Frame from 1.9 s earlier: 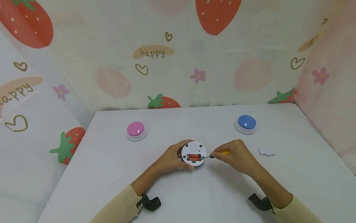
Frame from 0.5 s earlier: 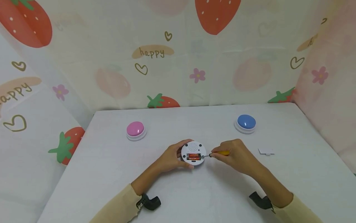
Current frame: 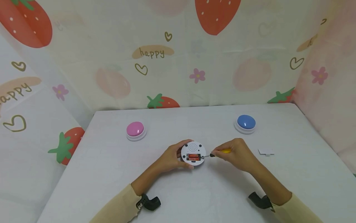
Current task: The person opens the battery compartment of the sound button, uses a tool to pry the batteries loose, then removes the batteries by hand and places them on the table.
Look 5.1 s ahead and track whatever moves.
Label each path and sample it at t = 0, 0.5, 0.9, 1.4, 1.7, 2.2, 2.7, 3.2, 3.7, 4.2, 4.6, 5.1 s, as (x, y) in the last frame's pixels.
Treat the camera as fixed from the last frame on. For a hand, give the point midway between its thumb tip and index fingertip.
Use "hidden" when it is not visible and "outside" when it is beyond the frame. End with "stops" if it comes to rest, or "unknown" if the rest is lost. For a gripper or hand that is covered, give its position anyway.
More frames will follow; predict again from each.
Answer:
yellow-handled screwdriver: (220, 153) (220, 152) (220, 153) (221, 153) (218, 154) (214, 153) (213, 153) (212, 153) (219, 154) stops

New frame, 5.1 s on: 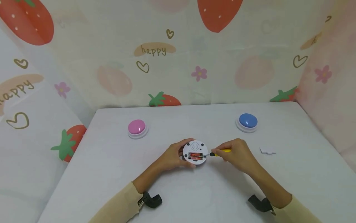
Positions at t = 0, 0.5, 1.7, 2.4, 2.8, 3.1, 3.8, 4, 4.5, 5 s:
yellow-handled screwdriver: (220, 152) (221, 153) (214, 150) (210, 152) (211, 152) (214, 151) (217, 150) (223, 151) (218, 180) (215, 191)
right hand: (210, 149) (210, 151) (204, 150) (202, 153) (202, 153) (204, 152) (208, 150) (214, 151) (213, 177) (211, 188)

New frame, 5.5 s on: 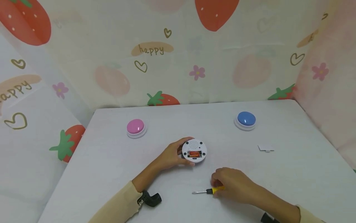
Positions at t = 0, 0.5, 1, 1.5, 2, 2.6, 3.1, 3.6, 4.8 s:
red and black battery: (195, 153) (195, 153) (195, 153) (196, 153) (204, 147) (224, 140) (235, 136) (239, 137) (240, 141)
right hand: (209, 186) (199, 151) (197, 151) (197, 151) (204, 148) (224, 141) (233, 137) (237, 137) (238, 139)

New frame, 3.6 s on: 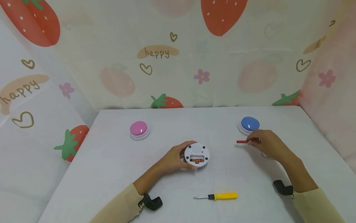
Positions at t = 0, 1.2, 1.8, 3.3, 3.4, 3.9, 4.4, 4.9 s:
red and black battery: (197, 160) (197, 160) (197, 160) (197, 160) (197, 160) (197, 160) (207, 158) (224, 155)
right hand: (241, 141) (241, 144) (241, 144) (199, 158) (198, 158) (197, 157) (207, 155) (223, 153)

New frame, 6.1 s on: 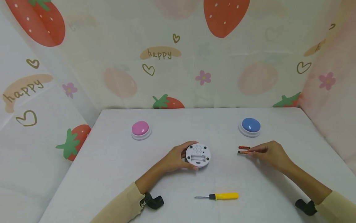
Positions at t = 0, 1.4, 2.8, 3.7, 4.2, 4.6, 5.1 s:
white round sound button with open battery compartment: (198, 155) (198, 156) (198, 153) (201, 121) stops
left hand: (195, 152) (195, 152) (194, 150) (195, 121) (194, 119) (194, 118) (188, 114)
right hand: (242, 151) (241, 148) (202, 151) (203, 122) (202, 120) (203, 119) (205, 116)

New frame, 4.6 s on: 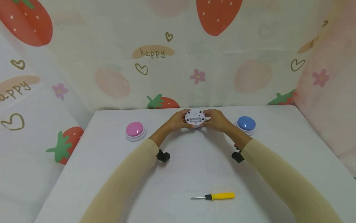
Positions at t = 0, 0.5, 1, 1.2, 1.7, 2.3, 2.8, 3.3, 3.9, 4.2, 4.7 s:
pink sound button with white base: (135, 131) (135, 131) (135, 131) (135, 131) (135, 131) (135, 131) (137, 131) (155, 129) (179, 140) (187, 143) (193, 150)
left hand: (189, 117) (183, 114) (168, 113) (158, 116) (134, 125) (135, 129) (137, 129) (153, 125) (174, 133) (179, 135) (187, 143)
right hand: (198, 118) (200, 116) (177, 119) (166, 127) (150, 133) (139, 133) (143, 131) (162, 128) (184, 136) (189, 136) (195, 142)

